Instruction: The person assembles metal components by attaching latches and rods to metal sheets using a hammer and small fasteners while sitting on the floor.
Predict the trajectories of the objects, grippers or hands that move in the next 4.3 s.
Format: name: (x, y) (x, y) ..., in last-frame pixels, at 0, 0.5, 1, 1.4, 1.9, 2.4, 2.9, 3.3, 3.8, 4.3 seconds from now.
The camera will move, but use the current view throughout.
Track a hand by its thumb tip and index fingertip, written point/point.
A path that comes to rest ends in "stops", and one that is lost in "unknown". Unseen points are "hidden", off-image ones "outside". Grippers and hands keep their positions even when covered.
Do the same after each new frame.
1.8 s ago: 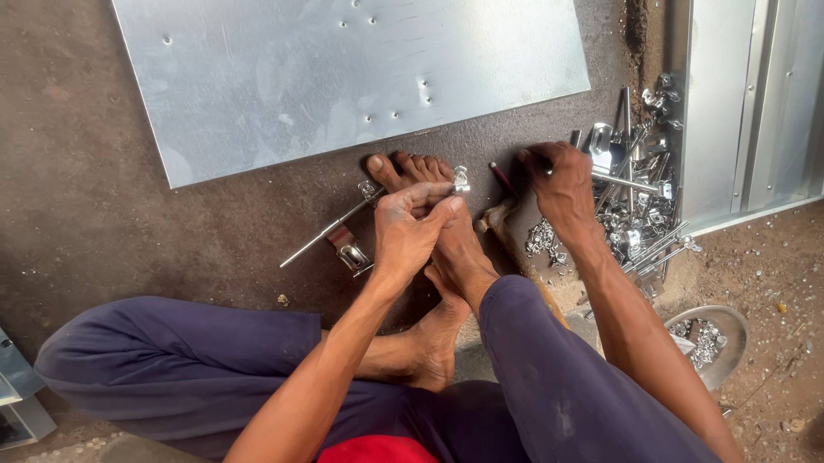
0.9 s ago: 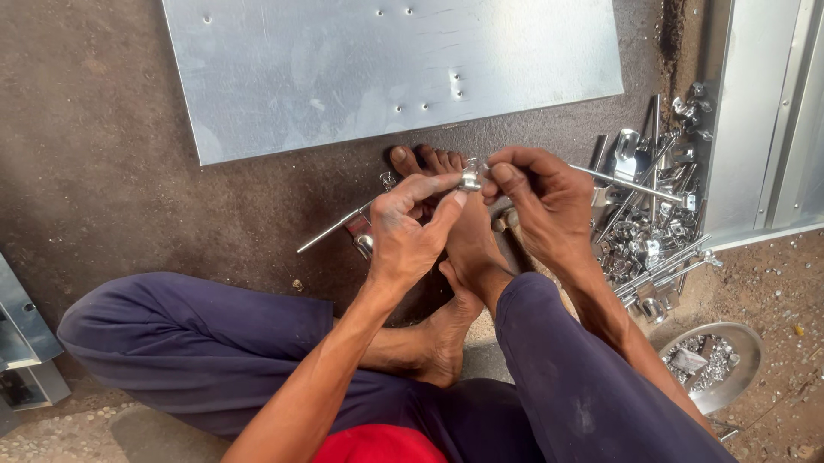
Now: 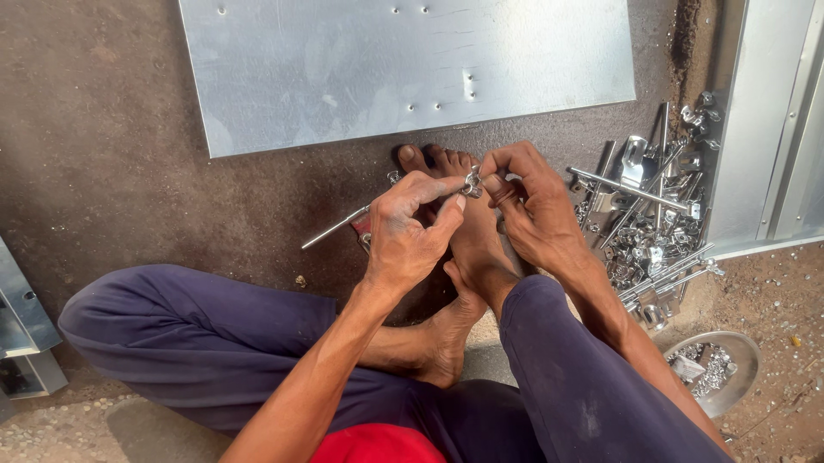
galvanized sheet metal door panel: (412, 59) (412, 59) (412, 59) (401, 26) outside outside outside outside (302, 21) (272, 54)
small chrome latch bracket: (472, 183) (439, 119) (427, 110) (427, 114) hidden hidden hidden hidden hidden hidden
wooden-handled hammer: (527, 247) (527, 247) (527, 247) (527, 247) (527, 247) (527, 247) (527, 247) (527, 247) (527, 247) (519, 263)
rectangular iron anvil block: hidden hidden hidden hidden (415, 152) (402, 112) (395, 95) (402, 107) (407, 120) (413, 131)
left hand: (458, 200)/(464, 180) (425, 133)/(424, 119) (407, 98)/(402, 85) (414, 102)/(411, 98) (292, 154)/(293, 85) (424, 100)/(423, 112) outside (370, 127)/(365, 131) (370, 161)/(370, 149) (353, 146)/(343, 135)
right hand: (484, 178)/(483, 173) (456, 116)/(460, 106) (446, 98)/(449, 88) (441, 122)/(433, 90) (470, 64)/(505, 35) (460, 83)/(453, 97) (388, 137)/(436, 52) (528, 96)/(517, 87) (492, 114)/(492, 126) (520, 296)/(549, 288)

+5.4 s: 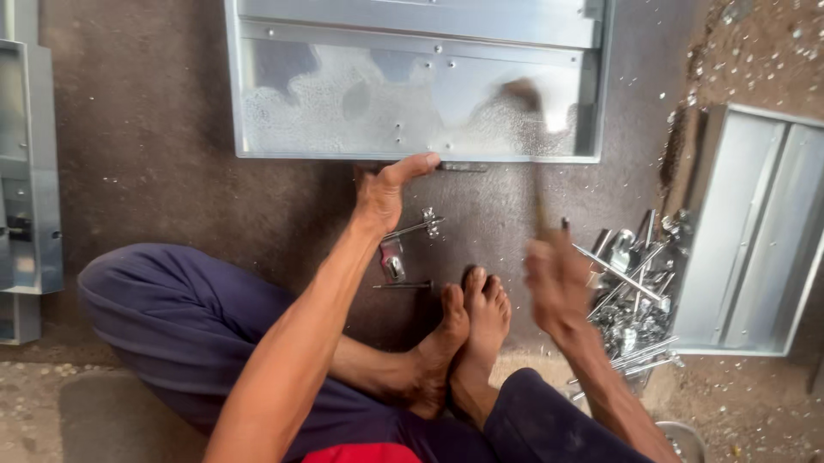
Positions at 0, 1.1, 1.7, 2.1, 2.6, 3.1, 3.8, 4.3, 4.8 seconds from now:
galvanized sheet metal door panel: (418, 58) (496, 24) (549, 22) (544, 29) (568, 29) (683, 63) stops
wooden-handled hammer: (537, 167) (600, 57) (541, 171) (657, 273) (554, 187) (614, 259) stops
left hand: (429, 158)/(423, 137) (468, 137)/(464, 140) (458, 143)/(434, 109) (453, 145)/(428, 114) (459, 146)/(436, 122) (557, 236)/(550, 234) (555, 244)/(556, 236) (555, 249)/(550, 240) (557, 254)/(551, 247)
right hand: (542, 251)/(533, 257) (538, 138)/(558, 141) (539, 238)/(539, 244) (571, 245)/(564, 232) (540, 261)/(538, 252) (572, 294)/(585, 281) (580, 273)/(583, 265) stops

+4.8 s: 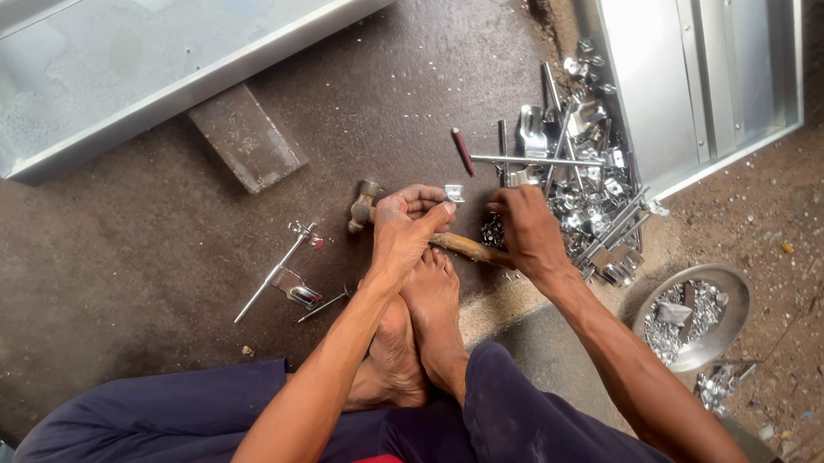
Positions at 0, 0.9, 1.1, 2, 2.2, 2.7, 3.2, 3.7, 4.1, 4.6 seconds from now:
small chrome latch bracket: (453, 194) (464, 193) (464, 195) (418, 195) (422, 202) (421, 206) (433, 211) (437, 221) (442, 220) (420, 220)
left hand: (450, 207)/(446, 199) (461, 206)/(461, 199) (460, 208)/(462, 202) (412, 209)/(414, 203) (414, 212)/(417, 207) (415, 216)/(416, 207) (419, 218)/(427, 207) (429, 224)/(433, 213) (420, 224)/(423, 211) (412, 221)/(409, 213)
right hand: (501, 206)/(499, 197) (474, 206)/(507, 179) (471, 206)/(500, 187) (500, 219)/(502, 208) (496, 210)/(500, 205) (505, 213)/(505, 200) (491, 208)/(495, 205) (451, 221)/(453, 212) (454, 217)/(450, 200) (438, 228)/(435, 209)

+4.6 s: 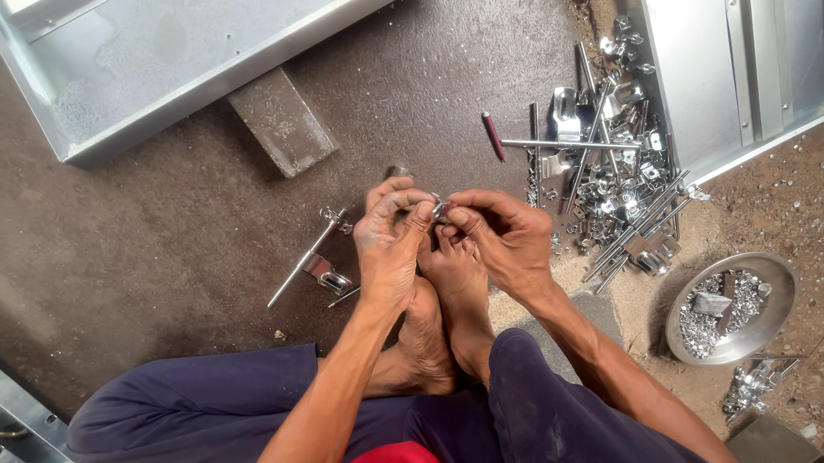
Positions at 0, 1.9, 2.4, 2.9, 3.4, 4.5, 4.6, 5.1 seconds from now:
galvanized sheet metal door panel: (154, 49) outside outside (240, 56) (227, 13) (262, 67) (266, 66) (258, 68)
small chrome latch bracket: (439, 208) outside outside hidden hidden hidden hidden hidden
wooden-handled hammer: (398, 175) (398, 175) (398, 175) (398, 175) (398, 175) (363, 186) (357, 179) (359, 181)
left hand: (431, 209)/(429, 201) outside outside (312, 218)/(276, 186) (237, 150)/(244, 142) (302, 195)/(315, 178) (300, 195)/(310, 176) (294, 194)/(288, 173)
right hand: (458, 216)/(455, 197) outside outside (304, 129)/(319, 134) (314, 116)/(337, 95) (424, 246)/(427, 238) (409, 231)/(415, 230) (419, 217)/(432, 226)

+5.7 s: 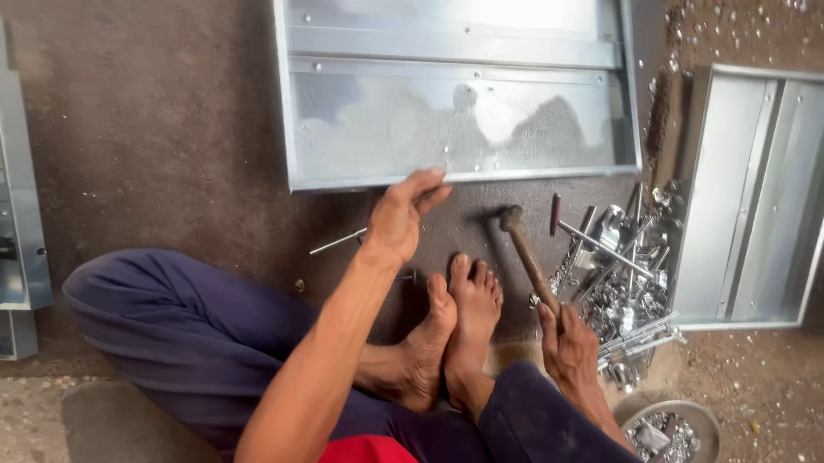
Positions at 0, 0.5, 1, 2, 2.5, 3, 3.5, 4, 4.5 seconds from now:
galvanized sheet metal door panel: (457, 77) (497, 22) (474, 52) (503, 81) (507, 78) (506, 69) (509, 52) (492, 53) (515, 90)
wooden-handled hammer: (529, 260) (507, 270) (507, 270) (517, 212) (491, 196) (697, 297) (526, 268) (543, 301) (543, 301)
rectangular iron anvil block: hidden (429, 169) (449, 170) (449, 170) (449, 170) (449, 170) (449, 170) (449, 170) hidden
left hand: (431, 180)/(438, 180) (427, 49)/(435, 62) (421, 166)/(422, 189) (395, 105)/(364, 80) (401, 109)/(366, 86) (395, 106)/(368, 89) (440, 113)/(424, 86) (453, 23)/(423, 16) (405, 229)/(397, 218)
right hand: (542, 319)/(555, 332) (414, 142)/(428, 110) (493, 165)/(492, 149) (534, 281)/(522, 276) (517, 256)/(526, 285) (538, 270)/(527, 267) (535, 320)/(547, 323) (471, 302)/(460, 257) (541, 219)/(521, 222)

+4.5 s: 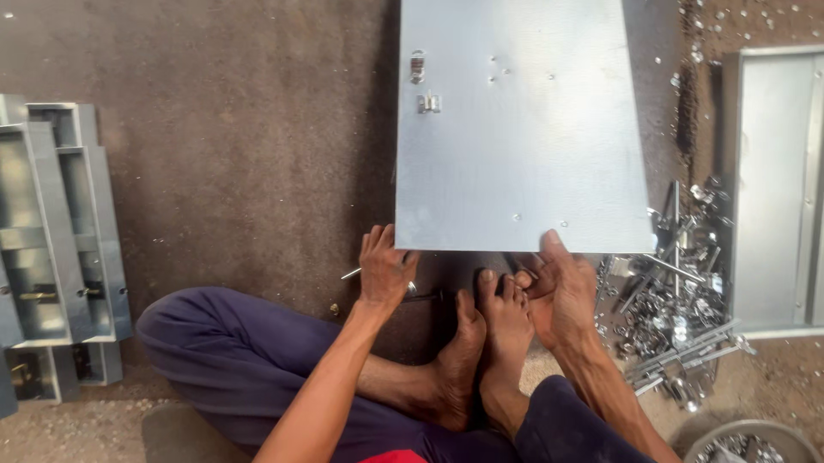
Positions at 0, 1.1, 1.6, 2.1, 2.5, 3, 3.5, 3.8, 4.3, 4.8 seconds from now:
galvanized sheet metal door panel: (518, 109) (487, 146) stops
steel latch rod with hasp: (380, 264) (384, 227) (359, 244) (362, 213) (477, 125) (481, 103) (471, 93) (433, 100) (433, 103) (426, 105)
left hand: (419, 246)/(410, 235) (380, 225)/(378, 217) (391, 234)/(380, 218) (383, 205)/(383, 186) (535, 137)/(545, 125) (540, 112)/(551, 102) (544, 87)/(543, 77) (485, 91)/(489, 90) (462, 118)/(456, 108) (460, 119)/(457, 106)
right hand: (547, 235)/(528, 238) (591, 307)/(585, 296) (609, 290)/(603, 271) (603, 297)/(602, 291) (585, 310)/(593, 311) (598, 300)/(606, 306) (631, 290)/(629, 288) (681, 249)/(677, 243) (474, 92)/(473, 97) (475, 93)/(468, 88)

